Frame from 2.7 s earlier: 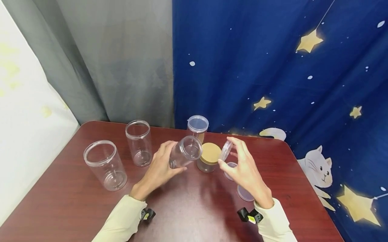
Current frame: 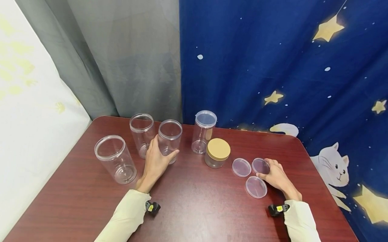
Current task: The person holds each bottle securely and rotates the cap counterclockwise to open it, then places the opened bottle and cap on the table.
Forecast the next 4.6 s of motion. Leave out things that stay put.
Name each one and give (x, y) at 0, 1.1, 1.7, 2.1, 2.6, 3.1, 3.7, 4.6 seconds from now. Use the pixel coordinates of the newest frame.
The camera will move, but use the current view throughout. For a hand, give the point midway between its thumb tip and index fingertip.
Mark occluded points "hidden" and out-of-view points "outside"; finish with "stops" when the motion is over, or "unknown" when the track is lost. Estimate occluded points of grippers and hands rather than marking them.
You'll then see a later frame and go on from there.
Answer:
left hand: (164, 143) (163, 134) (182, 136) (203, 152) (209, 156) (210, 155) (213, 154) (214, 153)

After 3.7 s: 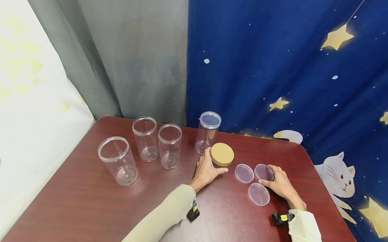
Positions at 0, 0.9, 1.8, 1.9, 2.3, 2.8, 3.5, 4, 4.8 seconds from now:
short clear plastic jar: (219, 164) (220, 164) (211, 166) (212, 167) (212, 169) stops
gold screw lid: (222, 154) (224, 154) (216, 156) (216, 157) (217, 162) stops
left hand: (216, 158) (217, 158) (208, 160) (208, 161) (209, 166) stops
right hand: (260, 175) (262, 173) (245, 156) (235, 157) (210, 162) (209, 160) (207, 163) (209, 165) (203, 161)

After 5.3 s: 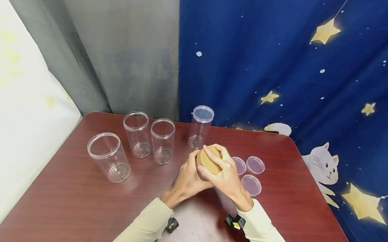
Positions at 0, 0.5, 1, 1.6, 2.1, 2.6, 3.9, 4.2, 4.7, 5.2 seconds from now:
right hand: (199, 158) (197, 158) (195, 163) (197, 166) (197, 165) (196, 165) (201, 158) (200, 158) (198, 165) (198, 167)

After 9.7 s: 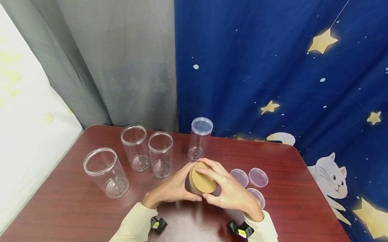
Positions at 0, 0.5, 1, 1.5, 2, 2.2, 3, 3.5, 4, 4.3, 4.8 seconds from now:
right hand: (196, 184) (199, 175) (196, 173) (196, 175) (196, 176) (196, 178) (197, 172) (195, 174) (195, 175) (195, 175) (201, 174)

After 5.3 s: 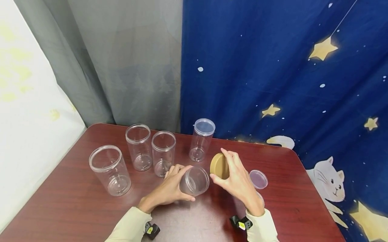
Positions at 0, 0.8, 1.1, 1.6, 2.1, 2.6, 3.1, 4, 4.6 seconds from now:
short clear plastic jar: (194, 182) (185, 179) (181, 178) (179, 178) (176, 180) (177, 183) stops
gold screw lid: (219, 167) (228, 161) (225, 163) (223, 164) (220, 166) stops
left hand: (191, 184) (180, 181) (177, 181) (175, 180) (172, 176) (190, 150) (196, 134) (203, 131) (203, 140)
right hand: (212, 163) (223, 160) (222, 162) (221, 163) (219, 166) stops

